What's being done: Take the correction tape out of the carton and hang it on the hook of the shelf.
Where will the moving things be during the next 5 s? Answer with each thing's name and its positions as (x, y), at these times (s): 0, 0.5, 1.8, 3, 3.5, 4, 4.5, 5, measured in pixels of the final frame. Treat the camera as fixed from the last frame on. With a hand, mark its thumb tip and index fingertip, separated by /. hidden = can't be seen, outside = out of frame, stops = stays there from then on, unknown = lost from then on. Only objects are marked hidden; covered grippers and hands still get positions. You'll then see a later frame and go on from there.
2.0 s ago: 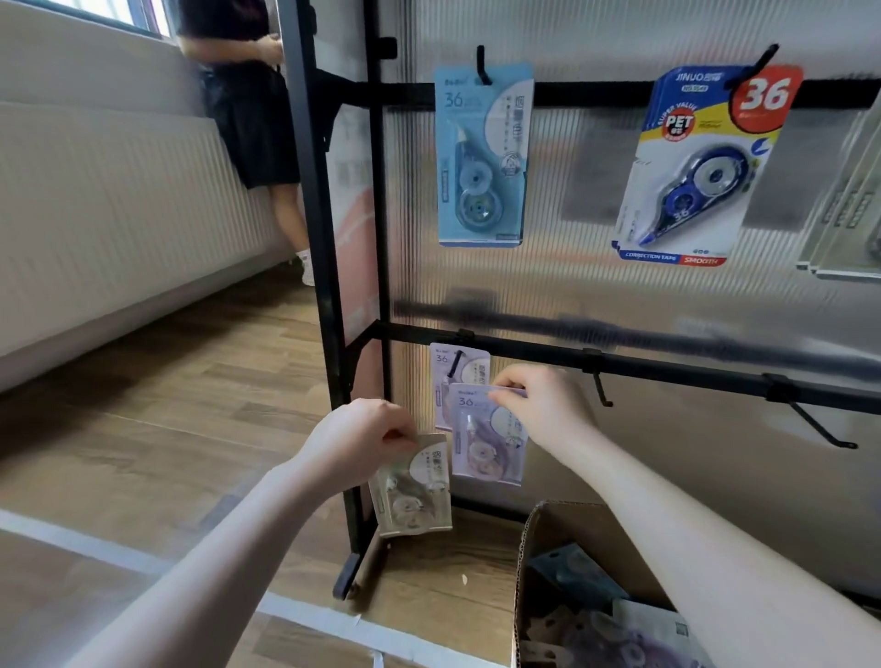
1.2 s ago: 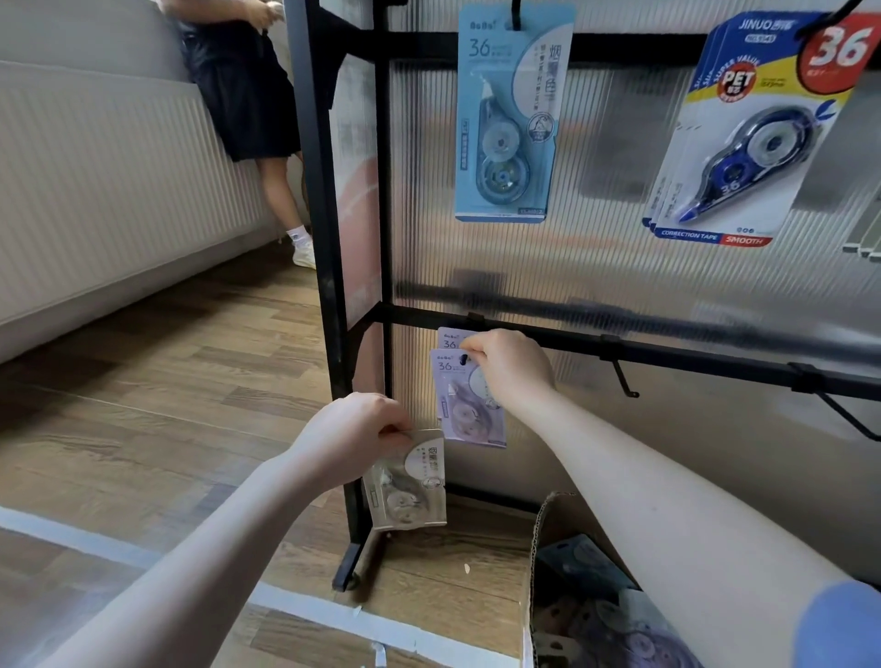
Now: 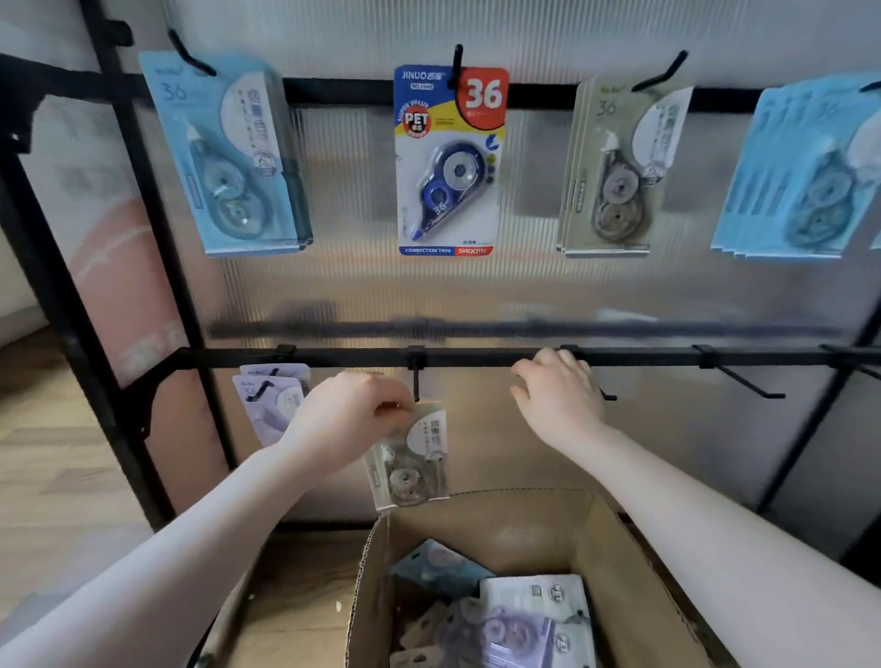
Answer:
olive correction tape pack: (409, 459) (444, 448) (669, 141) (640, 155) (637, 156) (637, 156) (637, 156) hidden
left hand: (414, 404)/(416, 404) (451, 396)/(452, 399) (706, 38)/(692, 66) (671, 56)/(655, 91) (640, 63)/(609, 61) (565, 191)/(502, 213) (539, 498)/(483, 479) (445, 602)/(432, 536)
right hand: (514, 376)/(512, 364) (561, 376)/(557, 358) (803, 156)/(784, 155) (798, 229)/(769, 221) (809, 213)/(778, 203) (757, 232)/(725, 217) (662, 458)/(643, 423) (588, 554)/(578, 520)

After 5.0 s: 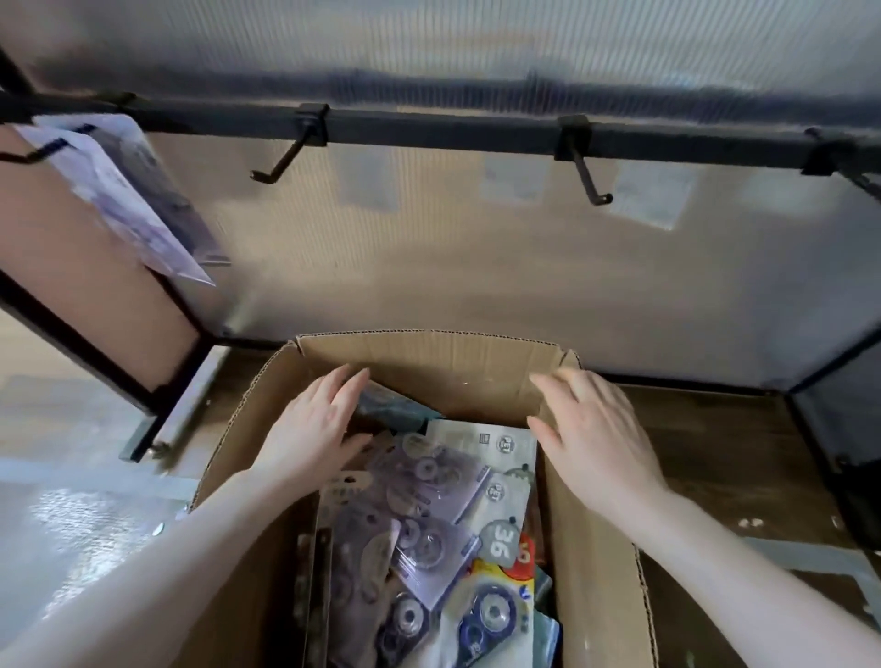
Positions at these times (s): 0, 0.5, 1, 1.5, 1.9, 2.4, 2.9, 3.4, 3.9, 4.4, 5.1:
light blue correction tape pack: (394, 409) (394, 409) (394, 409) (385, 423) (361, 423) (350, 427) (349, 432) (350, 431) (347, 424) (336, 419) (290, 352)
blue and red JINUO correction tape pack: (485, 446) (485, 446) (485, 446) (485, 446) (485, 446) (485, 446) (479, 446) (474, 445) (482, 458) (505, 416) (500, 349)
left hand: (363, 441)/(359, 373) (360, 412)/(353, 367) (357, 428)/(348, 386) (362, 411)/(360, 408) (345, 394)/(348, 385) (337, 395)/(339, 385) (337, 402)/(339, 393) (338, 399)/(341, 390) (331, 387)/(335, 378) (323, 374)/(329, 365) (262, 285)/(270, 285)
right hand: (532, 419)/(533, 379) (532, 445)/(528, 403) (535, 444)/(528, 403) (536, 446)/(531, 410) (517, 436)/(512, 424) (514, 525)/(523, 521) (507, 470)/(514, 450) (510, 432)/(485, 410) (497, 426)/(485, 424) (516, 383)/(512, 384) (511, 303)/(515, 303)

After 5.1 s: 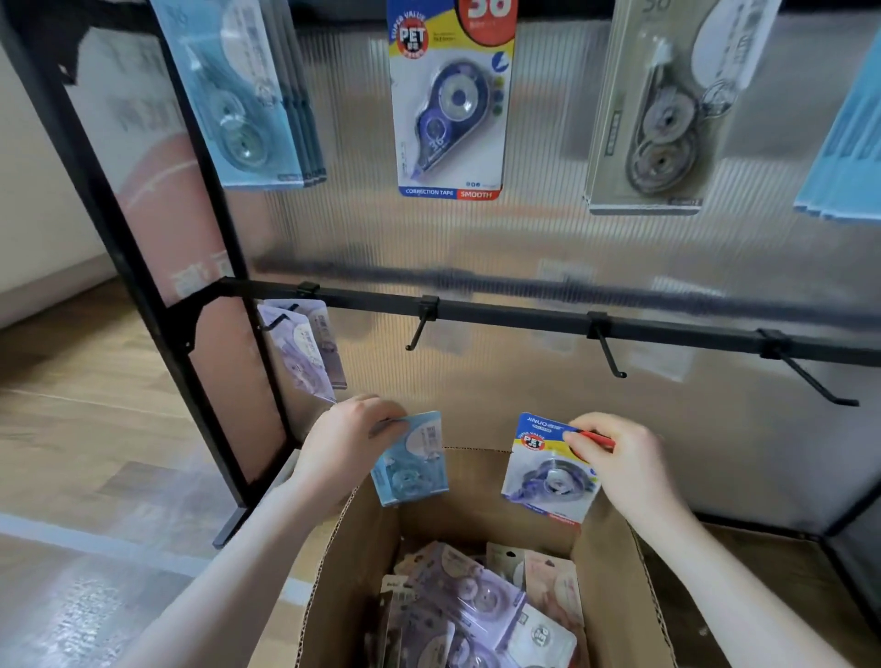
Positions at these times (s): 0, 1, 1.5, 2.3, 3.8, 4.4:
light blue correction tape pack: (409, 459) (339, 431) (358, 438) (528, 332) (623, 407) (741, 364)
blue and red JINUO correction tape pack: (555, 468) (420, 394) (427, 369) (426, 353) stops
left hand: (402, 412)/(403, 412) (336, 384)/(337, 383) (358, 393)/(361, 390) (537, 252)/(529, 284) (646, 355)/(625, 361) (798, 299)/(755, 319)
right hand: (564, 435)/(566, 435) (410, 333)/(407, 325) (425, 326)/(422, 326) (672, 288)/(657, 274) (734, 378)/(736, 342) (863, 376)/(868, 340)

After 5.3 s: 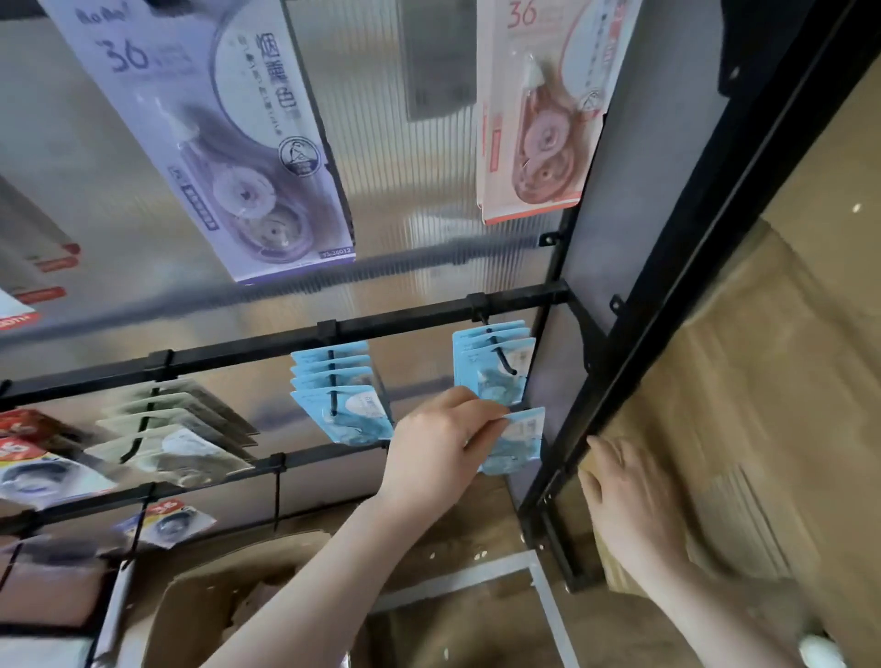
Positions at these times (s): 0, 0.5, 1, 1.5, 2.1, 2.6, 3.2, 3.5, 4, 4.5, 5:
light blue correction tape pack: (509, 441) (526, 396) (507, 385) (503, 382) (503, 382) hidden hidden hidden hidden hidden hidden
purple correction tape pack: (275, 619) (275, 619) (275, 619) (275, 619) (275, 619) (275, 619) (288, 615) (290, 614) (243, 619) (221, 634) (224, 636)
blue and red JINUO correction tape pack: (310, 640) (310, 640) (310, 640) (310, 640) (310, 640) (310, 640) (310, 640) (310, 640) (310, 640) (309, 629) (295, 628)
left hand: (503, 415)/(505, 411) (519, 365)/(519, 363) (490, 372)/(498, 351) (445, 395)/(442, 376) (205, 606)/(204, 572) (225, 652)/(215, 624) (275, 614)/(256, 585) (282, 611)/(264, 590) (224, 612)/(225, 616) (202, 622)/(210, 620) (206, 624)/(219, 619)
right hand: (589, 486)/(596, 451) (578, 471)/(587, 440) (578, 492)/(585, 460) (546, 502)/(554, 469) (351, 570)/(361, 530) (313, 602)/(313, 572) (308, 581)/(301, 559) (308, 577)/(303, 555) (300, 584)/(296, 565) (328, 613)/(330, 601) (318, 595)/(302, 601)

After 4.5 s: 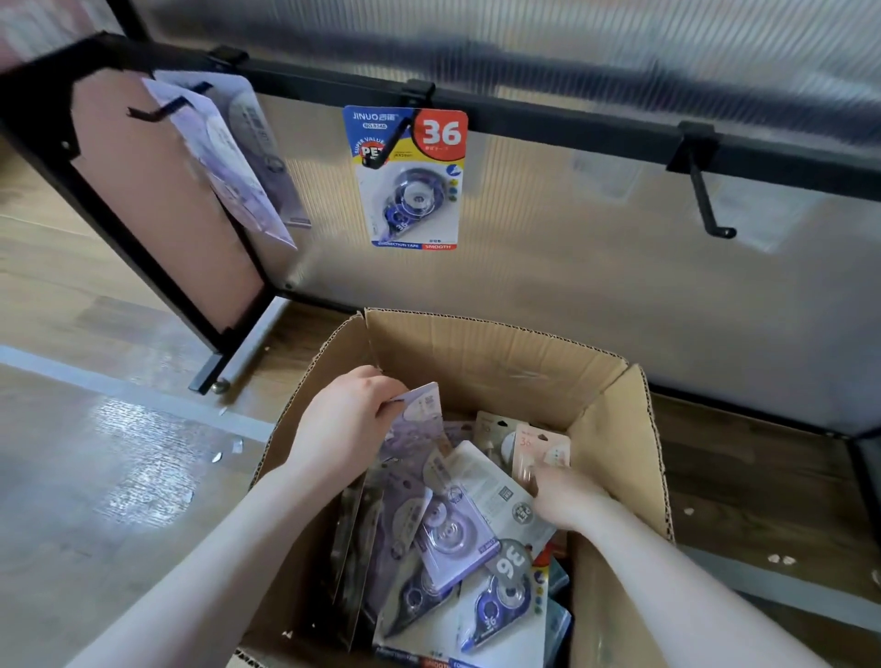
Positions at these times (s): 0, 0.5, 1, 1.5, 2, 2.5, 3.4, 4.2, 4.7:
purple correction tape pack: (413, 424) (411, 431) (400, 432) (396, 408) (314, 332) (174, 208) (179, 185) (211, 170) (216, 177)
blue and red JINUO correction tape pack: (501, 501) (501, 488) (499, 494) (501, 434) (499, 333) (394, 232) (373, 228) (398, 194) (404, 193)
left hand: (395, 387)/(403, 394) (396, 396)/(409, 402) (383, 395)/(394, 409) (376, 370)/(388, 372) (288, 290)/(294, 285) (140, 139)/(145, 128) (122, 96)/(143, 99) (151, 99)/(180, 99) (90, 100)/(159, 75)
right hand: (533, 495)/(529, 481) (542, 461)/(508, 456) (528, 508)/(504, 475) (518, 394)/(506, 394) (499, 289)/(497, 300) (390, 176)/(397, 162) (371, 154)/(372, 138) (395, 131)/(390, 109) (456, 141)/(456, 97)

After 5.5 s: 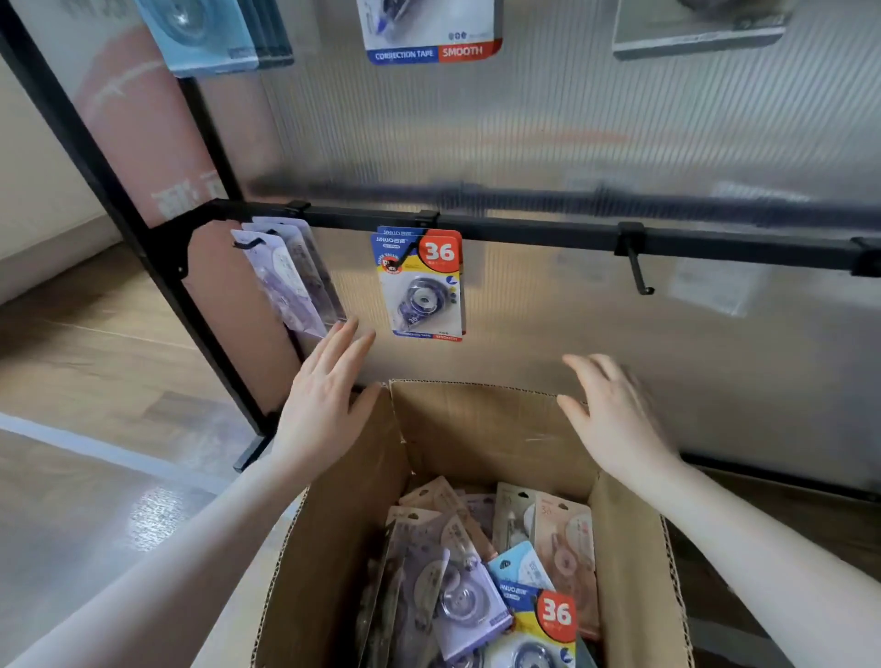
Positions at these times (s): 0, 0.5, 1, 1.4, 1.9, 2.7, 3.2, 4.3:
purple correction tape pack: (417, 585) (417, 585) (417, 585) (417, 585) (420, 616) (397, 523) (379, 515) (378, 513)
purple correction tape pack: (465, 595) (465, 595) (465, 595) (465, 595) (465, 595) (465, 595) (469, 577) (478, 550)
left hand: (374, 382)/(367, 334) (449, 457)/(441, 400) (449, 540)/(446, 499) (436, 553)/(434, 549) (433, 569)/(425, 550) (396, 480)/(369, 478) (383, 481)/(362, 474) (376, 475)/(361, 473)
right hand: (561, 390)/(565, 351) (594, 451)/(591, 409) (605, 477)/(598, 438) (614, 496)/(607, 458) (611, 495)/(601, 459) (510, 520)/(507, 495) (461, 520)/(462, 500) (479, 494)/(465, 494)

